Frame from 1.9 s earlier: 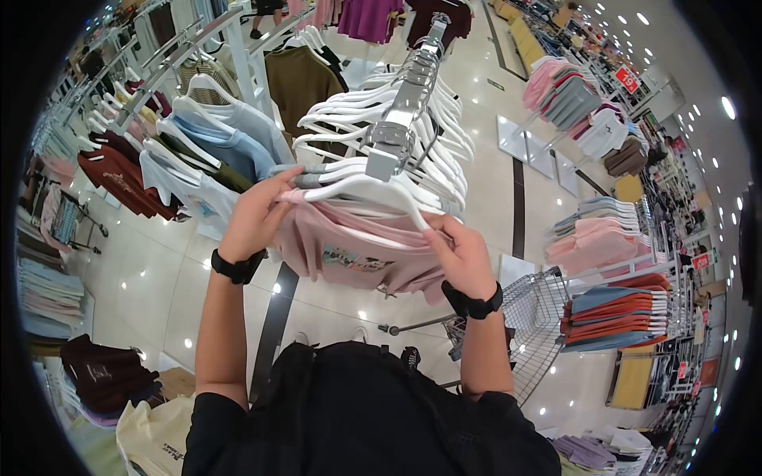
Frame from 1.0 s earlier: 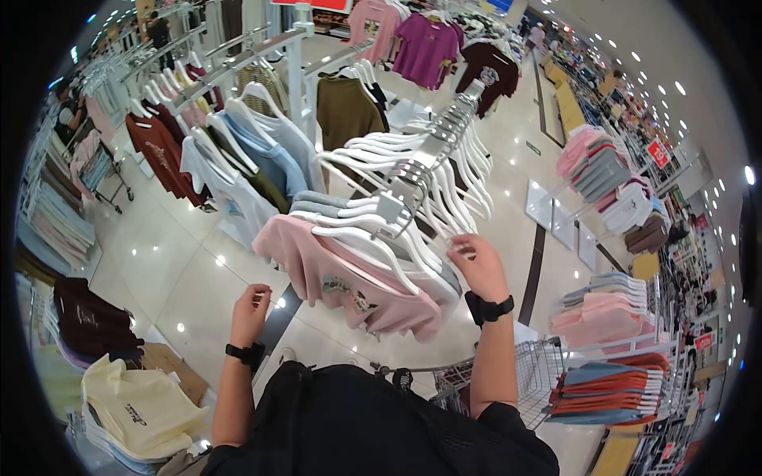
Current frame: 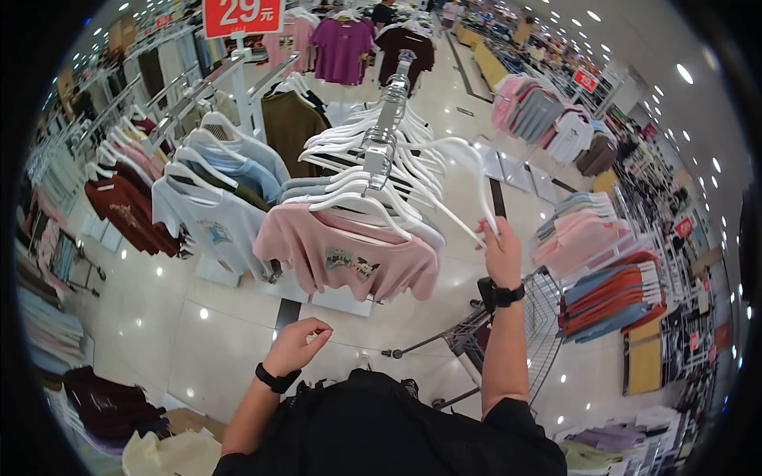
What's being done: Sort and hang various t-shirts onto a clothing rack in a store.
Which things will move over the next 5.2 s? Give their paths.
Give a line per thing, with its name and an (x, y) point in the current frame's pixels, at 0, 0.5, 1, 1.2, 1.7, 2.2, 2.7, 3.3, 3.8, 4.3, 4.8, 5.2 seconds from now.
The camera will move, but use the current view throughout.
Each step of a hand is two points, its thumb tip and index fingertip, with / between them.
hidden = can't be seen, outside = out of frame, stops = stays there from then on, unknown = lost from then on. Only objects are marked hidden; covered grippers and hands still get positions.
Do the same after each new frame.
white plastic hanger: (450, 178) (486, 326) (484, 397) (523, 399) (503, 406) (489, 411) (438, 406) (400, 371) (475, 331) (431, 304) (353, 359) (254, 378)
maroon t-shirt with colorful star print: (479, 339) (479, 339) (479, 339) (479, 339) (479, 339) (476, 344) (495, 342) (525, 377) (521, 375) (462, 356) (440, 379) (306, 407)
left hand: (328, 335)/(328, 332) (368, 318)/(368, 294) (466, 326)/(472, 338) (531, 336)/(518, 343) (534, 314)/(517, 326) (512, 316)/(494, 332) (432, 347)/(422, 358) (346, 349)/(347, 367) (455, 379)/(455, 373) (444, 368)/(437, 356) (396, 394)/(393, 384) (285, 415)/(286, 409)
right hand: (485, 225)/(481, 224) (503, 388)/(505, 392) (549, 412)/(555, 408) (579, 399)/(579, 393) (515, 352)/(513, 354) (489, 344)/(488, 347) (505, 357)/(505, 367) (553, 384)/(547, 385) (551, 381)/(548, 374) (481, 361)/(477, 342) (417, 397)/(416, 385) (312, 422)/(314, 399)

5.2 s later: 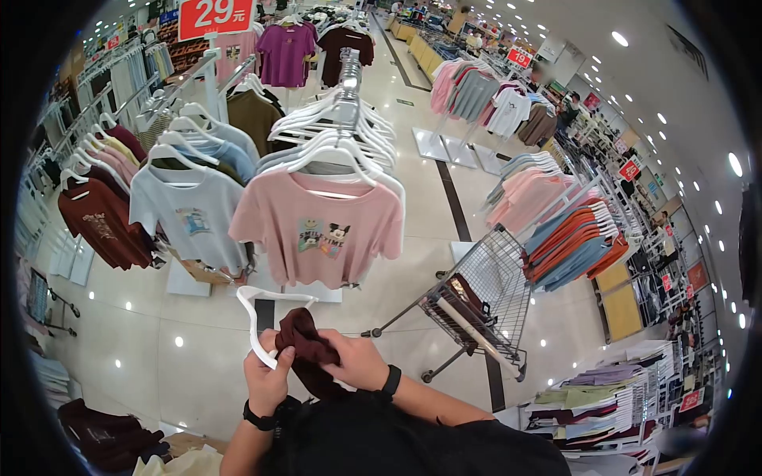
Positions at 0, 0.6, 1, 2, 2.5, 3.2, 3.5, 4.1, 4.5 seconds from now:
white plastic hanger: (257, 319) (237, 334) (265, 328) (314, 343) (293, 327) (296, 318) (333, 325) (397, 309) (450, 299)
maroon t-shirt with colorful star print: (310, 351) (284, 342) (345, 343) (399, 283) (375, 316) (296, 336) (319, 322) (427, 332) (437, 326)
left hand: (294, 348)/(293, 343) (271, 345)/(272, 335) (308, 335)/(300, 341) (304, 382)/(302, 399) (255, 390)/(247, 404) (271, 361)/(263, 378) (261, 314)/(283, 330) (391, 332)/(391, 322) (338, 320)/(332, 316)
right hand: (319, 361)/(317, 332) (289, 368)/(283, 352) (370, 350)/(354, 347) (448, 270)/(439, 271) (409, 261)/(429, 258) (346, 289)/(333, 285) (373, 294)/(360, 283) (435, 305)/(428, 301) (491, 292)/(490, 290)

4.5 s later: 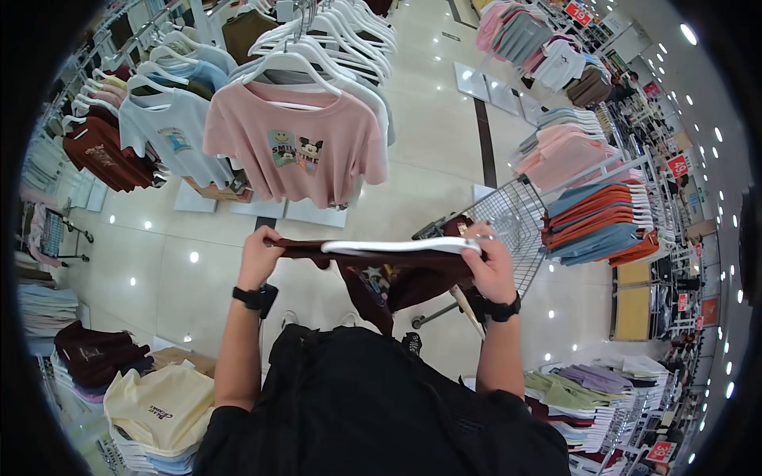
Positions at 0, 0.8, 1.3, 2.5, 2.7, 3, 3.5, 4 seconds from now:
white plastic hanger: (405, 246) (328, 225) (273, 170) (302, 74) (302, 72) (303, 73) (296, 74) (296, 74)
maroon t-shirt with colorful star print: (387, 276) (333, 257) (299, 224) (304, 154) (304, 147) (300, 135) (303, 154) (303, 154)
left hand: (283, 247)/(278, 242) (265, 230)/(264, 220) (220, 177)/(221, 169) (265, 83)/(262, 74) (266, 74)/(263, 64) (264, 77)/(260, 72) (229, 80)/(228, 73) (212, 126)/(212, 125)
right hand: (462, 250)/(462, 247) (358, 229)/(357, 221) (319, 197)/(326, 181) (342, 85)/(345, 80) (344, 82)/(344, 76) (346, 86)/(343, 80) (366, 60)/(364, 58) (359, 76)/(359, 72)

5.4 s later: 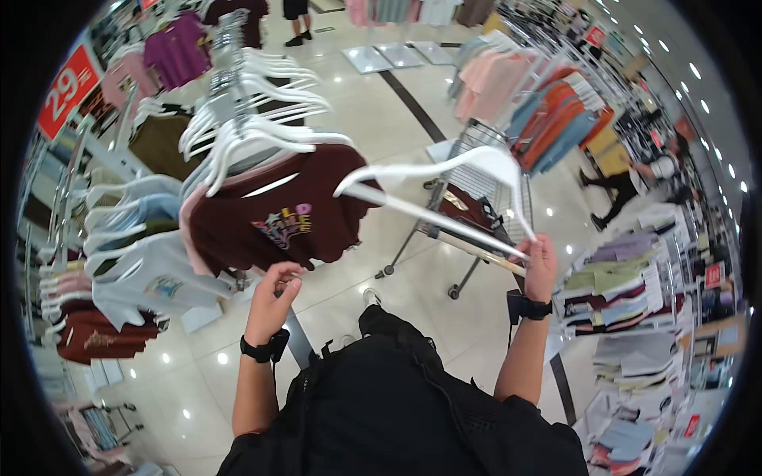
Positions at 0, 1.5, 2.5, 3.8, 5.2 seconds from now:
white plastic hanger: (452, 188) (428, 179) (412, 211) (560, 267) (240, 383)
maroon t-shirt with cat print: (467, 212) (453, 215) (452, 229) (547, 224) (324, 367)
left hand: (299, 283)/(300, 271) (437, 185)/(431, 194) (423, 219)/(418, 228) (533, 364)/(523, 340) (220, 414)/(210, 382)
right hand: (538, 240)/(526, 239) (460, 218)/(465, 210) (449, 197)/(451, 194) (587, 208)/(586, 201) (314, 383)/(325, 366)

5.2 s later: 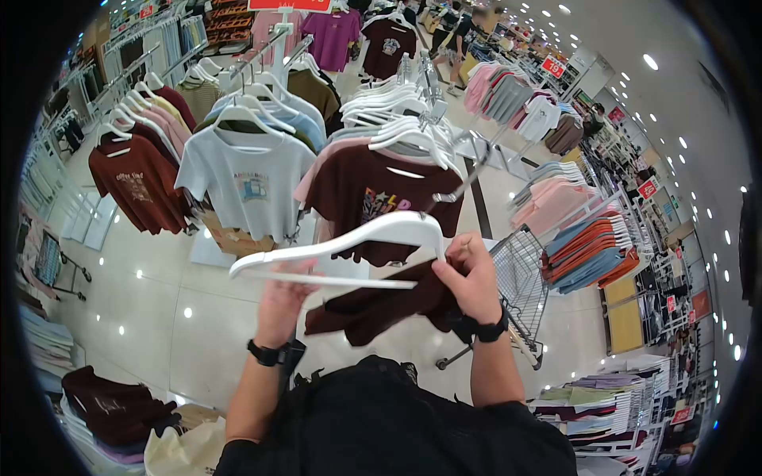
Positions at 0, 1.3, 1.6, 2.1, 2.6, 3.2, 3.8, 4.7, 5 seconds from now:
white plastic hanger: (363, 248) (442, 197) (440, 192) (412, 147) stops
maroon t-shirt with cat print: (387, 303) (403, 234) (416, 235) (392, 212) (385, 210) (381, 215) stops
dark purple t-shirt: hidden hidden hidden hidden (498, 286) (498, 286) (498, 286) (476, 295) (495, 281)
left hand: (283, 281)/(289, 255) (356, 187)/(351, 192) (408, 189)/(406, 187) (358, 156)/(356, 149) (333, 172)/(328, 160) (382, 251)/(380, 248) (426, 271)/(424, 270) (471, 260)/(467, 262) (472, 265)/(468, 265)
right hand: (433, 265)/(451, 254) (490, 206)/(490, 201) (465, 202)/(464, 196) (446, 157)/(446, 151) (463, 199)/(465, 191) (447, 283)/(445, 279) (520, 286)/(518, 285) (473, 291)/(475, 293) (492, 276)/(489, 278)

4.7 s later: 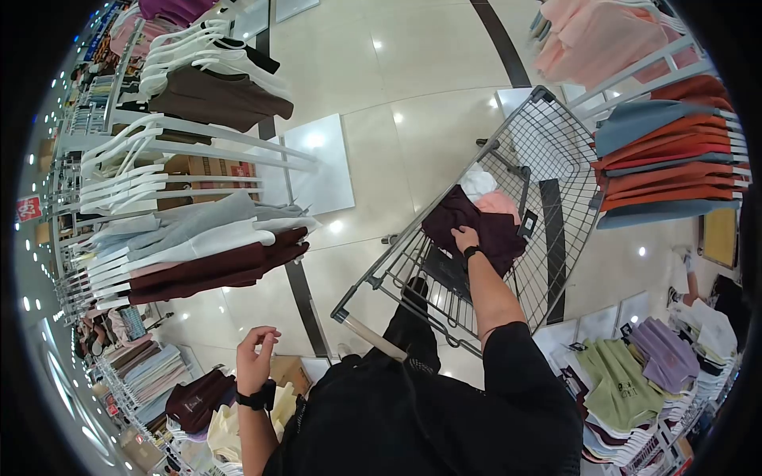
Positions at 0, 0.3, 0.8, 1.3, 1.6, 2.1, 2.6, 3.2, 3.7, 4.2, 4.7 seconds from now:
dark purple t-shirt: (464, 228) (462, 236) (277, 363) (220, 420) (225, 436) (223, 428) (227, 412) (227, 367) (210, 369) (174, 364) (169, 346)
left hand: (270, 334)/(273, 330) (275, 340)/(277, 333) (221, 389)/(239, 380) (203, 453)/(212, 454) (198, 458)/(206, 459) (221, 440)/(216, 426) (215, 416)/(217, 413) (211, 381)/(212, 375) (184, 378)/(184, 373) (161, 360)/(155, 357) (151, 344)/(142, 342)
right hand: (451, 230)/(463, 224) (447, 236)/(449, 233) (253, 449)/(252, 444) (221, 429)/(203, 416) (222, 431)/(215, 429) (223, 437)/(216, 435) (221, 418)/(218, 413) (222, 369)/(226, 362) (209, 362)/(213, 356) (167, 360)/(159, 359) (197, 353)/(186, 343)

